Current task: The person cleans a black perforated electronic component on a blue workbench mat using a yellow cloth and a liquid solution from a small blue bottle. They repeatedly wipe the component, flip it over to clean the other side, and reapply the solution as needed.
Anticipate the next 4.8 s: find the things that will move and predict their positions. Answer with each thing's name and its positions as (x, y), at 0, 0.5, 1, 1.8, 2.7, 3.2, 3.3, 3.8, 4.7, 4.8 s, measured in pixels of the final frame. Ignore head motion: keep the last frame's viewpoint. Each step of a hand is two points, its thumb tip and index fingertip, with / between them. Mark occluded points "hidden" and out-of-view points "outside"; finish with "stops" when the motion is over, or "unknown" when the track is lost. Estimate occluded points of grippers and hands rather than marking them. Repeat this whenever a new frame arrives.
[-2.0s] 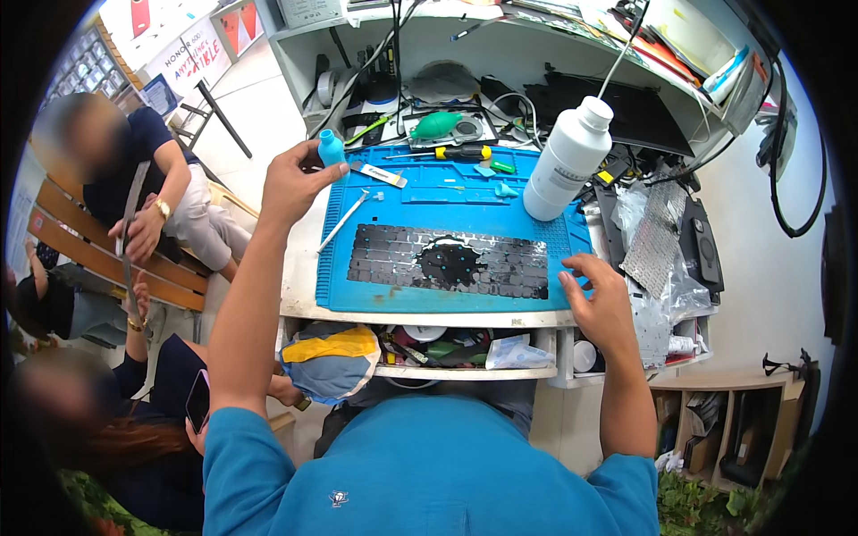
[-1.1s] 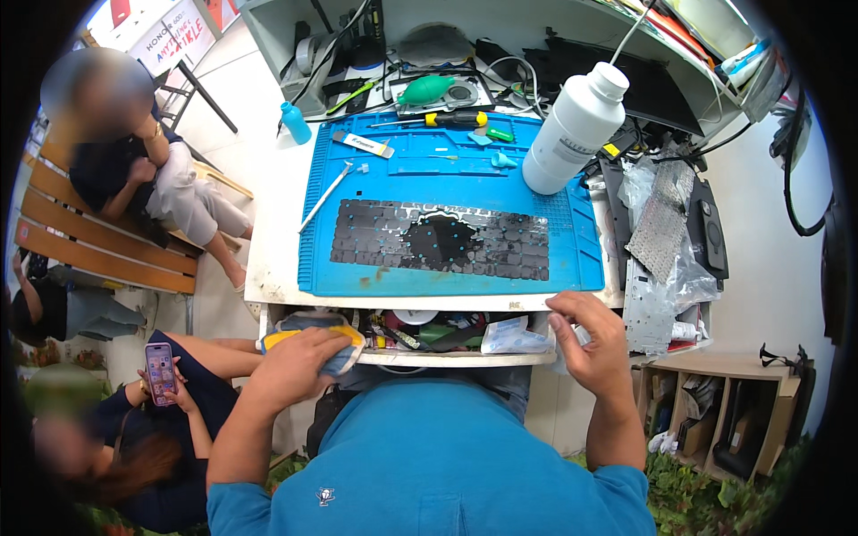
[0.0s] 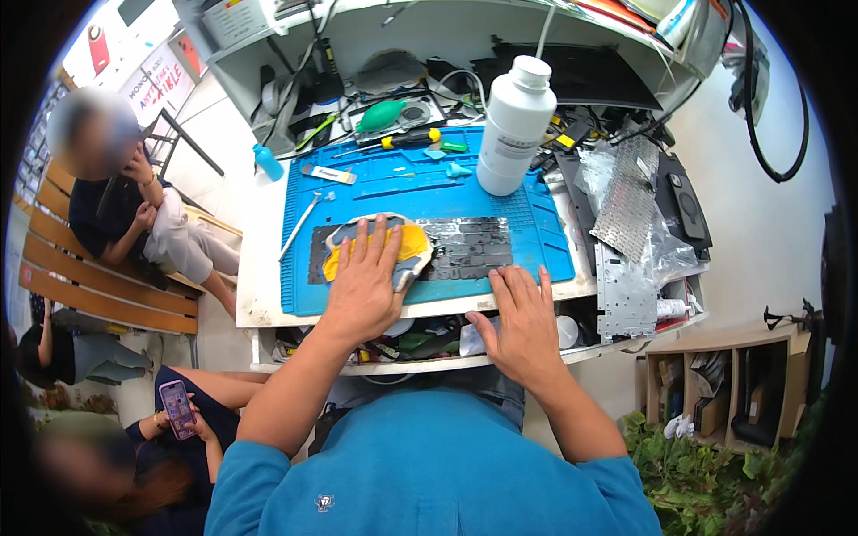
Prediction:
yellow and grey cloth: (378, 252) (315, 259) (352, 260) (296, 284) (317, 278) (382, 252) (363, 255) (407, 238) (475, 254) (489, 254)
left hand: (399, 276)/(397, 227) (347, 267)/(347, 230) (394, 264)/(384, 227) (306, 288)/(304, 254) (340, 292)/(349, 244) (399, 275)/(418, 227) (388, 274)/(402, 227) (449, 275)/(441, 226) (515, 300)/(515, 242) (521, 295)/(520, 242)
right hand: (472, 314)/(495, 273) (471, 322)/(499, 275) (468, 324)/(498, 276) (475, 324)/(503, 275) (480, 319)/(502, 280) (482, 327)/(497, 294) (477, 328)/(486, 295) (328, 277)/(331, 259) (312, 282)/(327, 262) (318, 281)/(334, 262)

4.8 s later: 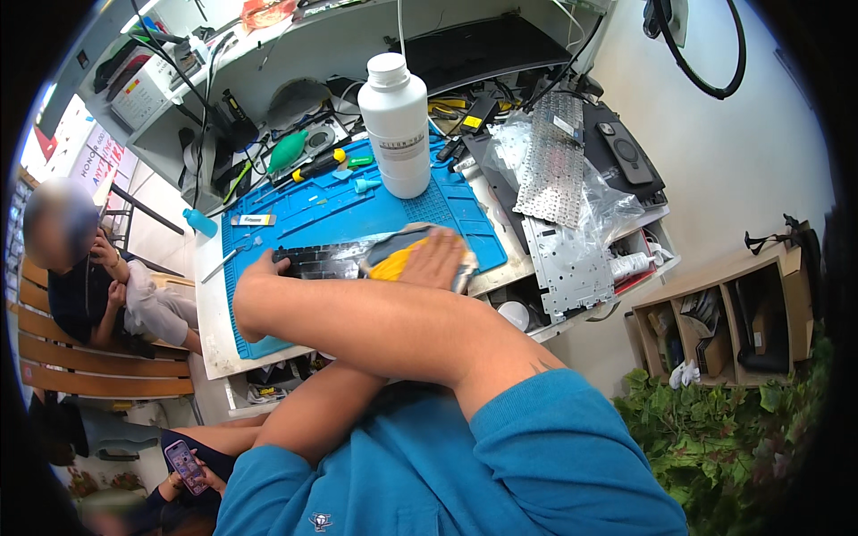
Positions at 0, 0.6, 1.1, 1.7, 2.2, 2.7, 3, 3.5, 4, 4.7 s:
yellow and grey cloth: (417, 257) (419, 255) (406, 301) (349, 311) (384, 343) (223, 350) (226, 348) (224, 350) (211, 354) (279, 287)
black perforated keyboard sheet: (346, 259) (352, 252) (329, 282) (327, 271) (326, 285) (322, 288) (322, 291) (318, 291) (287, 288) (309, 275)
left hand: (461, 289)/(447, 237) (461, 300)/(463, 251) (465, 320)/(470, 296) (394, 329)/(396, 287) (389, 341)/(416, 315) (182, 360)/(198, 333) (183, 357)/(199, 332) (180, 358)/(198, 335) (166, 360)/(184, 334) (285, 315)/(299, 282)
right hand: (267, 325)/(280, 302) (252, 319)/(256, 300) (243, 299)/(271, 270) (240, 297)/(275, 273) (262, 285)/(258, 262) (326, 296)/(318, 251) (324, 288)/(316, 253) (321, 291)/(306, 244) (260, 281)/(259, 265) (305, 407)/(289, 339)

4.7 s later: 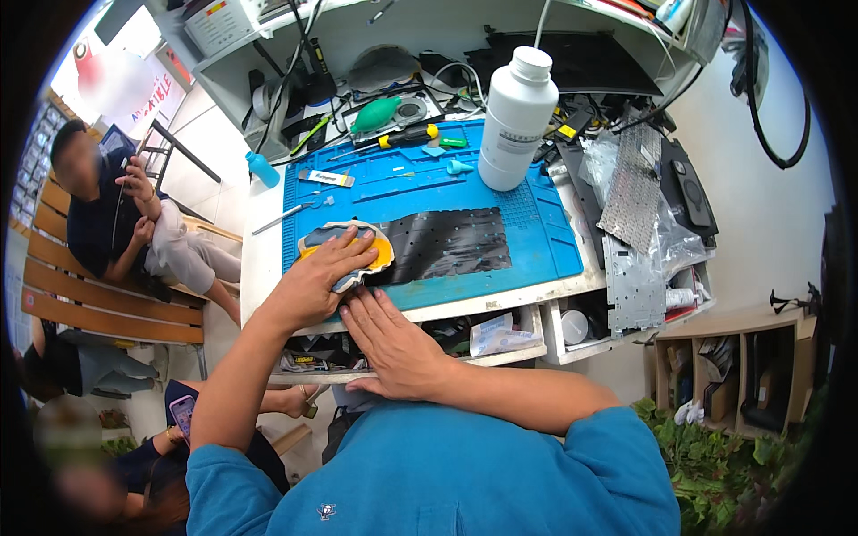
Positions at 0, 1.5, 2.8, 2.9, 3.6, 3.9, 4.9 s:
yellow and grey cloth: (349, 252) (317, 268) (447, 256) (438, 262) (450, 229) (455, 222) (419, 265)
left hand: (349, 283)/(373, 252) (312, 294)/(336, 264) (455, 287)/(492, 248) (437, 297)/(480, 261) (465, 260)/(497, 222) (470, 243)/(496, 204) (431, 298)/(464, 253)
right hand: (350, 382)/(349, 308) (501, 276)/(502, 257) (509, 284)/(512, 271) stops

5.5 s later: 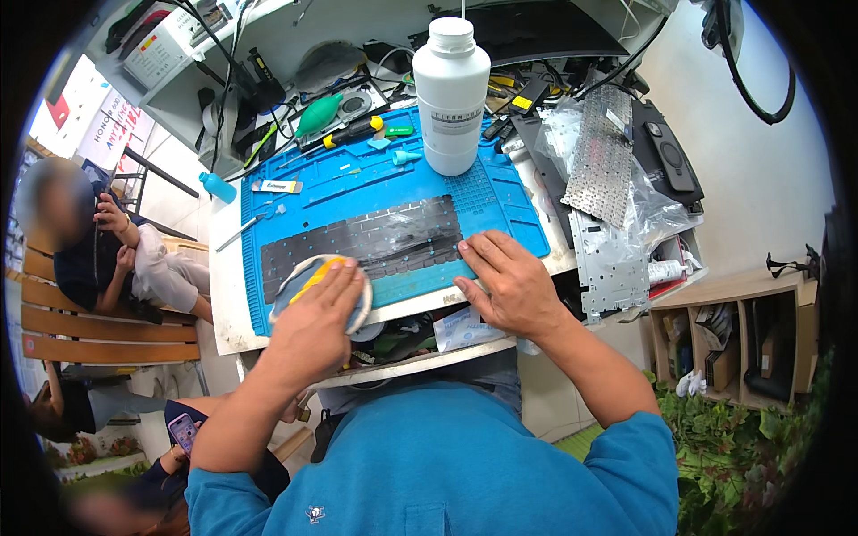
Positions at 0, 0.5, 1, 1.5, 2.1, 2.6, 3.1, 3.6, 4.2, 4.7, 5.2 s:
yellow and grey cloth: (320, 295) (369, 280) (267, 308) (261, 283) (213, 286) (274, 288) (269, 293) (269, 271) (249, 274) (381, 227) (330, 226)
left hand: (330, 325)/(357, 273) (382, 317)/(414, 265) (284, 329)/(289, 279) (274, 298)/(275, 253) (211, 279)/(215, 262) (311, 291)/(288, 249) (298, 350)/(283, 301) (258, 268)/(249, 266) (254, 259)/(247, 238) (402, 234)/(400, 215) (351, 236)/(347, 215)

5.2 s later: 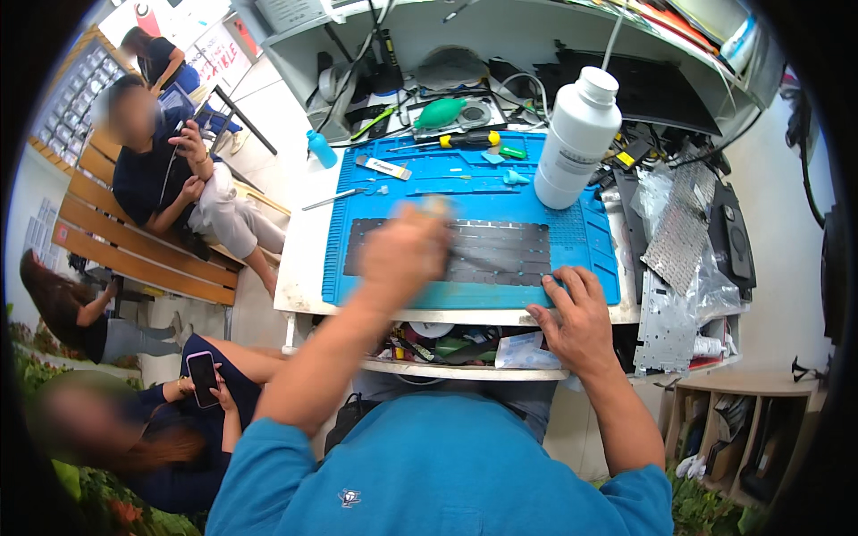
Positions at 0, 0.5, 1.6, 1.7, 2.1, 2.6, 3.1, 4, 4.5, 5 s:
yellow and grey cloth: (429, 221) (370, 220) (523, 242) (522, 242) (428, 237) (513, 251) (517, 249) (522, 274) (475, 254) (528, 261)
left hand: (446, 237)/(448, 217) (396, 233)/(396, 219) (515, 257)/(518, 241) (519, 259)/(522, 244) (434, 245)/(435, 227) (512, 267)/(524, 240) (521, 250)/(523, 238) (531, 276)/(527, 271) (509, 263)/(512, 244) (521, 263)/(541, 256)
right hand: (532, 311)/(549, 281) (533, 314)/(549, 282) (531, 317)/(547, 281) (533, 318)/(549, 282) (530, 317)/(545, 284) (527, 321)/(545, 288) (541, 282)/(556, 234) (497, 213)/(519, 241) (531, 244)/(538, 245) (461, 355)/(508, 294)

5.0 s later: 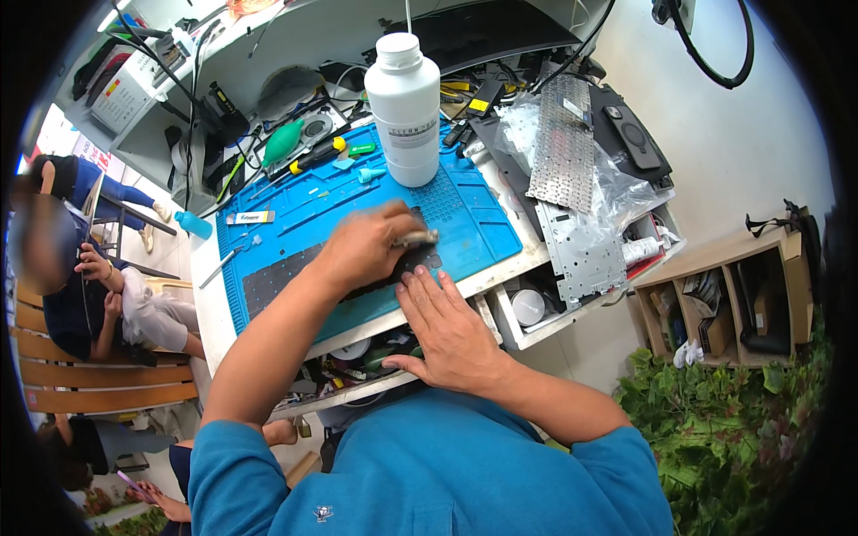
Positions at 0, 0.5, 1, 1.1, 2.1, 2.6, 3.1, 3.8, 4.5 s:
small blue bottle: (194, 225) (194, 225) (194, 225) (194, 225) (194, 225) (194, 225) (194, 225) (194, 225) (220, 223)
yellow and grey cloth: (414, 247) (426, 248) (409, 237) (384, 211) (293, 263) (250, 292) (285, 284) (214, 290) (218, 271)
left hand: (408, 251)/(425, 236) (422, 247)/(443, 236) (411, 239)/(418, 226) (389, 217)/(392, 202) (283, 215)/(291, 216) (229, 254)/(246, 251) (268, 248)/(281, 244) (212, 249)/(189, 245) (236, 231)/(233, 211)
right hand: (387, 362)/(406, 287) (392, 363)/(409, 283) (395, 363)/(410, 283) (393, 362)/(408, 282) (416, 180)/(468, 107) (385, 159)/(413, 94) (393, 136)/(424, 89) (406, 220)/(428, 159) (369, 261)/(352, 207)

